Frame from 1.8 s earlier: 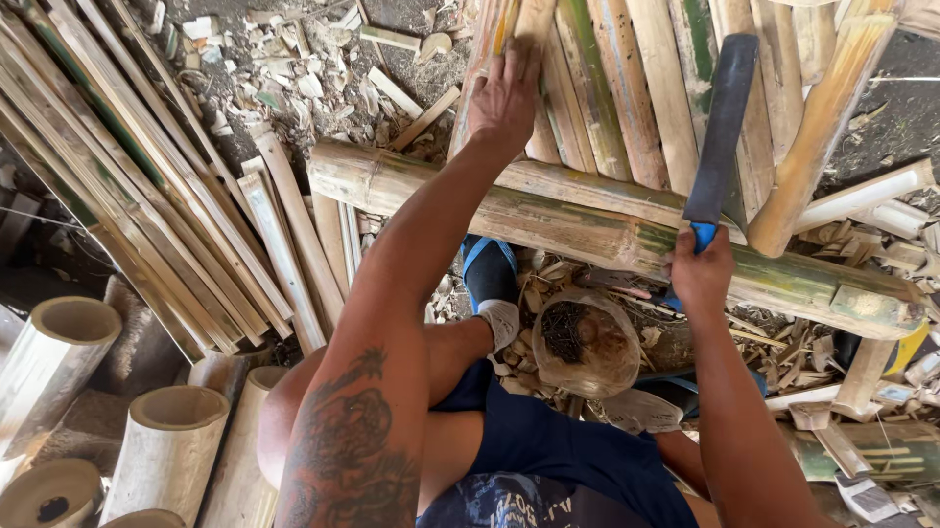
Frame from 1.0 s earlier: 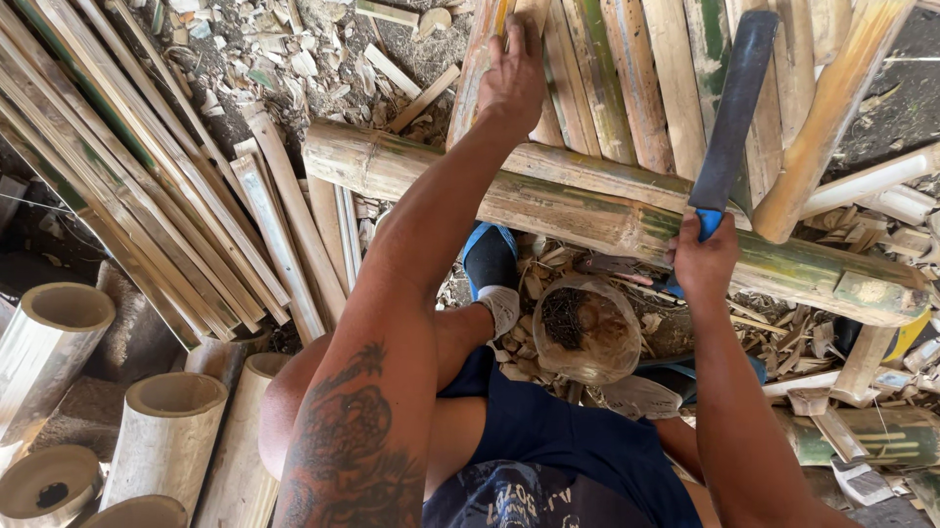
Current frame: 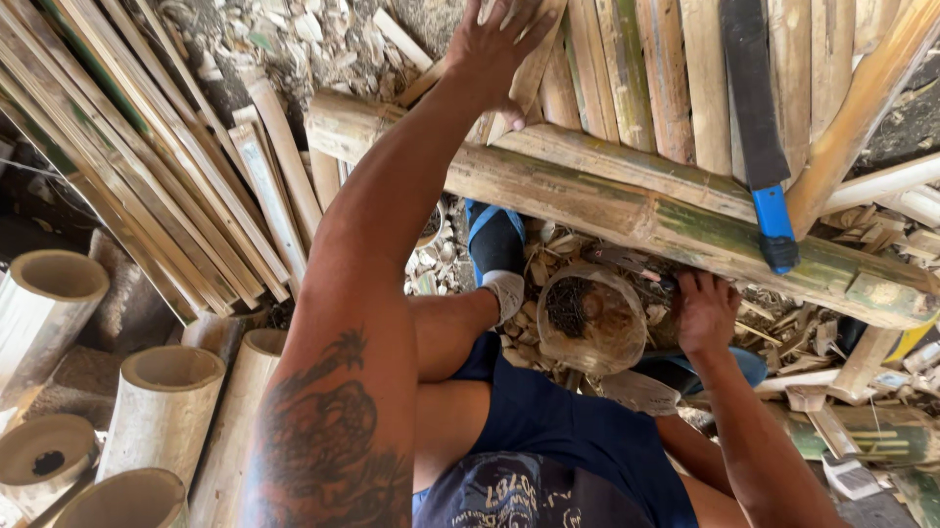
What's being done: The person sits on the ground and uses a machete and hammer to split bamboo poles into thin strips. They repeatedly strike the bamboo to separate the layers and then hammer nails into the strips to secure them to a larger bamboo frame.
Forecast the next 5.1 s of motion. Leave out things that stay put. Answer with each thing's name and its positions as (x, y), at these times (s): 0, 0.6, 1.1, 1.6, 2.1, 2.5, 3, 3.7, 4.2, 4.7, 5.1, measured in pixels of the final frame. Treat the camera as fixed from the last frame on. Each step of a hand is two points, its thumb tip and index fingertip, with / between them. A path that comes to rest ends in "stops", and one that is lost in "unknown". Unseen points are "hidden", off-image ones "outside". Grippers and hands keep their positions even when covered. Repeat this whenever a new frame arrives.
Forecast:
machete with blue handle: (759, 132) (759, 132) (759, 132) (759, 132) (759, 132) (759, 132) (759, 132) (759, 132) (759, 132) (759, 139) (918, 244)
claw hammer: (654, 276) (721, 244) (670, 46) (636, 61) (625, 68) (599, 129) (562, 189) (554, 182) (586, 170) (693, 173) (693, 173)
bamboo strip with pointed ends: (538, 44) outside outside outside outside (556, 2) (555, 18) (555, 20) (552, 24) (528, 18) (730, 122)
left hand: (519, 127)/(552, 11) (561, 54)/outside (534, 59)/outside (551, 76)/outside (513, 152)/(550, 67) (517, 117)/(544, 58) (513, 109)/(547, 62) (510, 107)/(547, 59) (498, 88)/(548, 55) (510, 82)/(539, 89) (770, 185)/(804, 176)
right hand: (681, 298)/(681, 276) (704, 265)/(725, 267) (635, 88)/(658, 81) (612, 92)/(625, 95) (608, 94)/(614, 85) (604, 156)/(616, 138) (589, 195)/(570, 174) (584, 190)/(568, 172) (603, 178)/(605, 167) (757, 203)/(794, 182) (848, 296)/(899, 283)

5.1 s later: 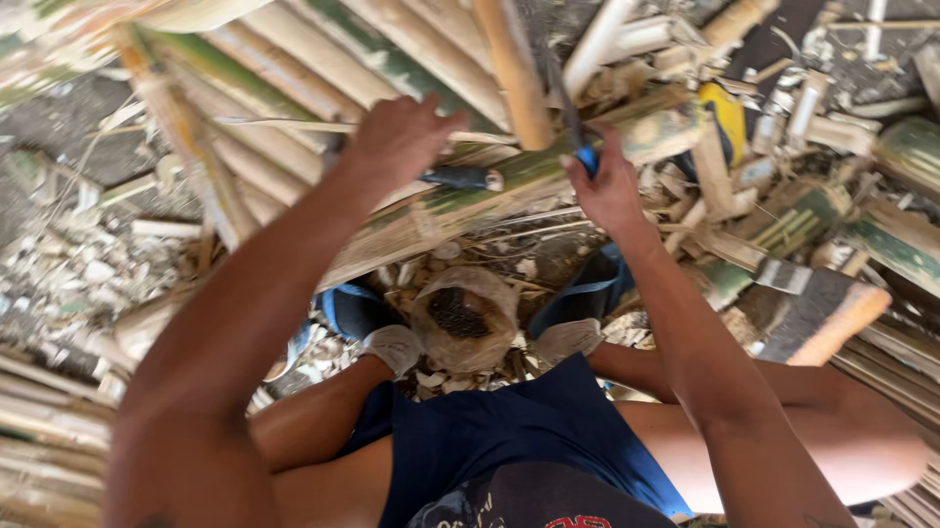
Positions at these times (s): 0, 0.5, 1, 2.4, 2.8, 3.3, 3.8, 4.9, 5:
machete with blue handle: (566, 103) (654, 92) (618, 86) (617, 125) (576, 169) stops
claw hammer: (426, 173) (426, 173) (426, 173) (426, 173) (426, 173) (426, 173) hidden (365, 202) (364, 196)
bamboo strip with pointed ends: (367, 129) (516, 108) (517, 112) hidden (168, 167) (165, 148) (156, 150) (155, 173) (155, 173)
left hand: (438, 144)/(457, 119) (569, 127)/(562, 124) (562, 132)/(554, 133) (405, 136)/(426, 123) (236, 191)/(243, 175) (265, 252)/(227, 170) (259, 263)/(230, 180) (420, 311)/(420, 311) (362, 254)/(368, 244)
right hand: (579, 164)/(599, 128) (653, 164)/(664, 154) (638, 165)/(650, 162) (585, 164)/(607, 159) (314, 189)/(301, 171) (224, 142)/(225, 86) (204, 146)/(189, 83) (396, 217)/(390, 192) (397, 214)/(392, 193)

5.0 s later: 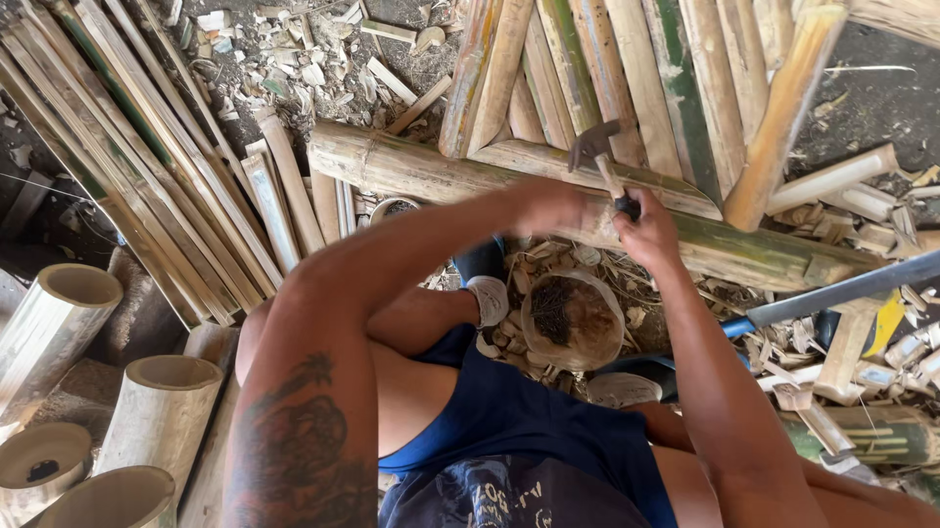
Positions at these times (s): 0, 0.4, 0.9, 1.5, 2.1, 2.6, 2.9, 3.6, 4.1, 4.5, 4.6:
claw hammer: (613, 182) (624, 174) (614, 97) (584, 61) (571, 16) (570, 13) (569, 15) (594, 18) (568, 31) (586, 19) (570, 19)
left hand: (574, 225)/(579, 220) outside outside outside outside outside outside outside outside outside outside
right hand: (618, 215)/(626, 194) (624, 203)/(628, 190) (604, 129)/(600, 119) (578, 88)/(579, 77) (571, 48)/(577, 21) (566, 38)/(569, 33) (569, 47)/(571, 42) (583, 52)/(580, 41) (564, 59)/(569, 58) (572, 61)/(578, 44) (561, 51)/(564, 32)

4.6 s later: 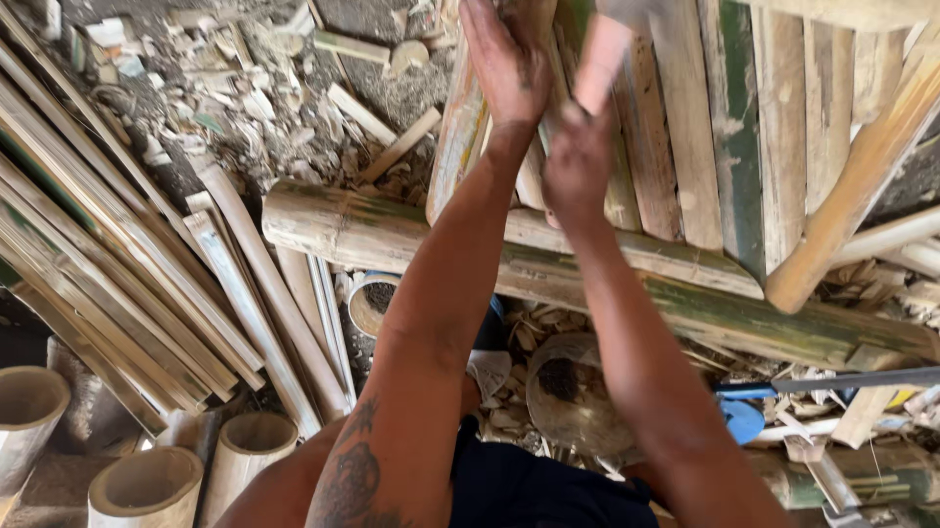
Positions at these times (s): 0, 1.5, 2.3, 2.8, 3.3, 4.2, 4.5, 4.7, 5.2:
claw hammer: (593, 81) (662, 232) (659, 236) (658, 250) (597, 247) (595, 231) (577, 216) (602, 257) (573, 226)
left hand: (513, 24)/outside (542, 356)/(543, 350) (561, 381)/(580, 378) (491, 124)/(490, 126) (524, 158)/(520, 149) (529, 193)/(491, 102) (533, 197)/(470, 109) stops
right hand: (576, 112)/(580, 88) (650, 252)/(657, 247) (651, 253)/(656, 251) (644, 268)/(648, 263) (593, 281)/(587, 268) (590, 262)/(586, 252) (572, 245)/(567, 231) (576, 266)/(580, 238) (558, 250)/(556, 247)

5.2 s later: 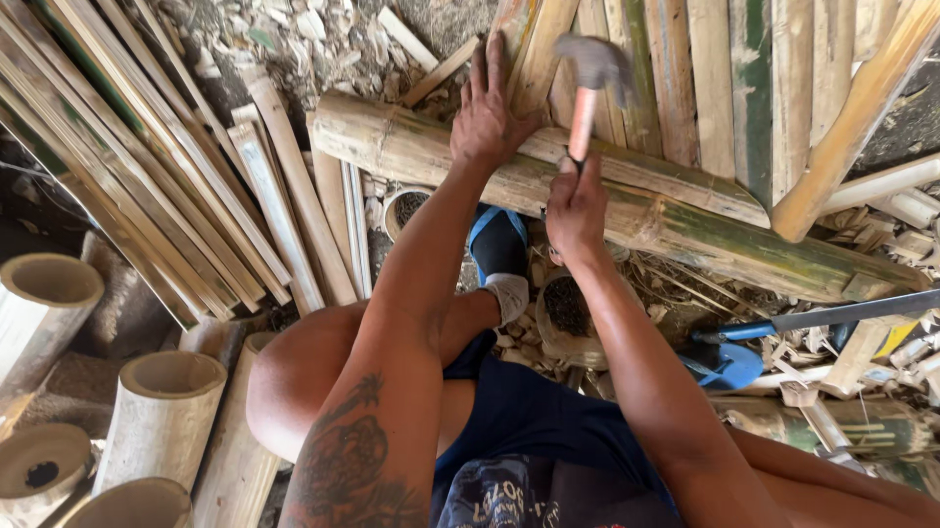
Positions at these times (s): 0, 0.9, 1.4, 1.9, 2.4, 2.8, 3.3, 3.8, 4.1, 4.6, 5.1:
claw hammer: (579, 139) (594, 145) (561, 150) (580, 112) (590, 142) stops
long tan bamboo strip: (304, 188) (304, 188) (304, 188) (304, 188) (304, 188) (304, 188) hidden hidden hidden (310, 266) (302, 249)
whitish-gray bamboo strip: (276, 216) (276, 216) (276, 216) (276, 216) (276, 216) (266, 235) (262, 264) (284, 285) (288, 330) stops
narrow pale bamboo strip: hidden hidden hidden hidden hidden hidden hidden (320, 282) (341, 252) stops
left hand: (540, 123)/(491, 33) (539, 127)/(487, 37) (537, 126)/(480, 41) (406, 90)/(387, 69) (314, 277)/(306, 280) (313, 284)/(303, 271) (338, 308)/(304, 274) (340, 288)/(339, 274) (318, 297)/(309, 275) (298, 303)/(289, 279) (328, 287)/(285, 277)
right hand: (564, 162)/(562, 163) (576, 164)/(568, 167) (557, 168)/(553, 173) (549, 164)/(547, 133) (402, 263)/(388, 245) (386, 285)/(377, 272) (394, 287)/(387, 272) (407, 286)/(399, 271) (423, 280)/(415, 264) (419, 281)/(412, 267) (428, 278)/(423, 263)

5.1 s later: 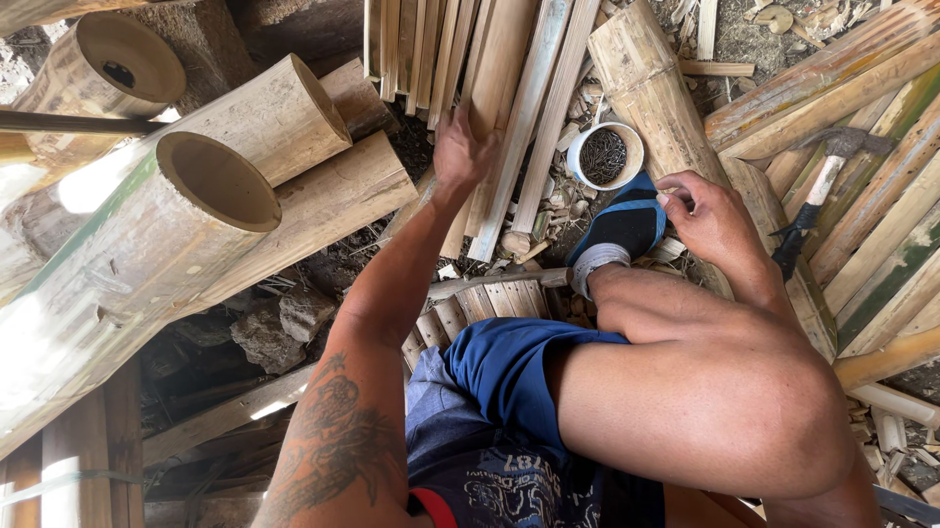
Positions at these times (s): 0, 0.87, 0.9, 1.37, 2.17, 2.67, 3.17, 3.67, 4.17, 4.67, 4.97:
machete with blue handle: (908, 507) (908, 507) (908, 507) (908, 507) (899, 464) (885, 491) outside outside outside outside outside
long tan bamboo strip: (496, 81) (574, 83) (574, 84) outside (862, 267) (912, 316) (939, 310) outside (937, 321) (936, 306) (896, 311)
left hand: (501, 135)/(467, 95) (564, 55)/(567, 41) (565, 54)/(567, 43) outside (935, 267)/outside outside (924, 418)/(928, 407) (913, 405)/(926, 405) (915, 410)/(925, 408) (900, 408)/(911, 405) (893, 404)/(904, 401)
right hand: (663, 199)/(661, 182) (691, 205)/(691, 188) (692, 206)/(692, 189) (721, 195)/(722, 178) (804, 413)/(808, 433) (799, 438)/(779, 434) (845, 498)/(839, 502) (866, 493)/(886, 509) (854, 488)/(874, 501) (868, 501)/(881, 517) (890, 518)/(897, 526)

